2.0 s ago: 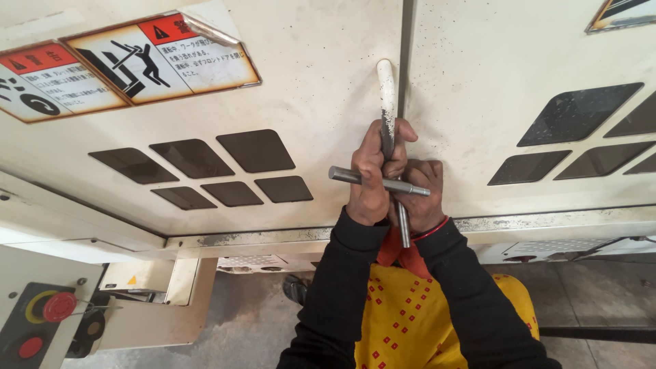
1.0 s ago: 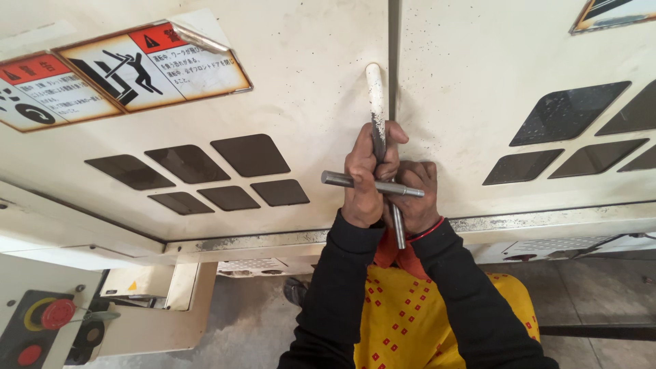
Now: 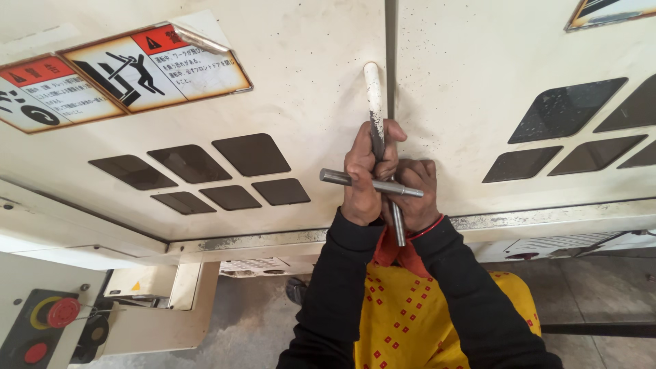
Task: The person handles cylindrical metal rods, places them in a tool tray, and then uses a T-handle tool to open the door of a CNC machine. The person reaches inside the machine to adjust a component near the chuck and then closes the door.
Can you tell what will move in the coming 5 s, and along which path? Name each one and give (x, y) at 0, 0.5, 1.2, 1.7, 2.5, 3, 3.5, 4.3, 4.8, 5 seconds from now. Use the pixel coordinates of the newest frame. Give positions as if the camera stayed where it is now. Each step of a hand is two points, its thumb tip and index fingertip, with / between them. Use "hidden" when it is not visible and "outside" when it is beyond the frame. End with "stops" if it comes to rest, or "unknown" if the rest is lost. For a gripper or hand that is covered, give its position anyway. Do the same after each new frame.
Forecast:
left hand: (346, 173)/(399, 134) (347, 172)/(399, 134) (349, 174)/(398, 132) (352, 176)/(399, 136) (353, 176)/(408, 138) (352, 173)/(408, 135) (358, 180)/(405, 138) stops

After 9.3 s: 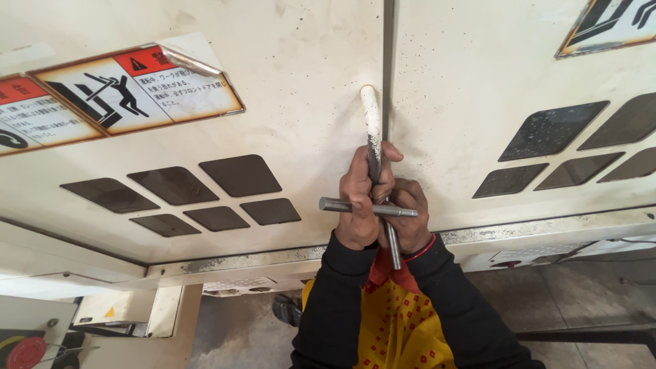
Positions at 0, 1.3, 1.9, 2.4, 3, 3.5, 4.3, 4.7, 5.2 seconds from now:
left hand: (352, 201)/(395, 155) (351, 202)/(396, 156) (348, 202)/(398, 156) (351, 200)/(397, 152) (352, 199)/(398, 153) (354, 200)/(397, 153) (351, 200)/(398, 154) (348, 200)/(398, 156) (335, 202)/(380, 154)

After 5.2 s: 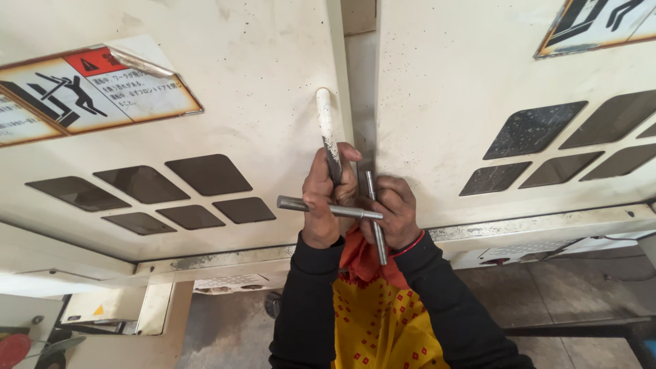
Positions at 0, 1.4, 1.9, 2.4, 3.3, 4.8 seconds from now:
left hand: (304, 200)/(355, 152) (299, 200)/(350, 154) (308, 198)/(349, 153) (312, 199)/(350, 155) (314, 198)/(349, 156) (336, 189)/(349, 154)

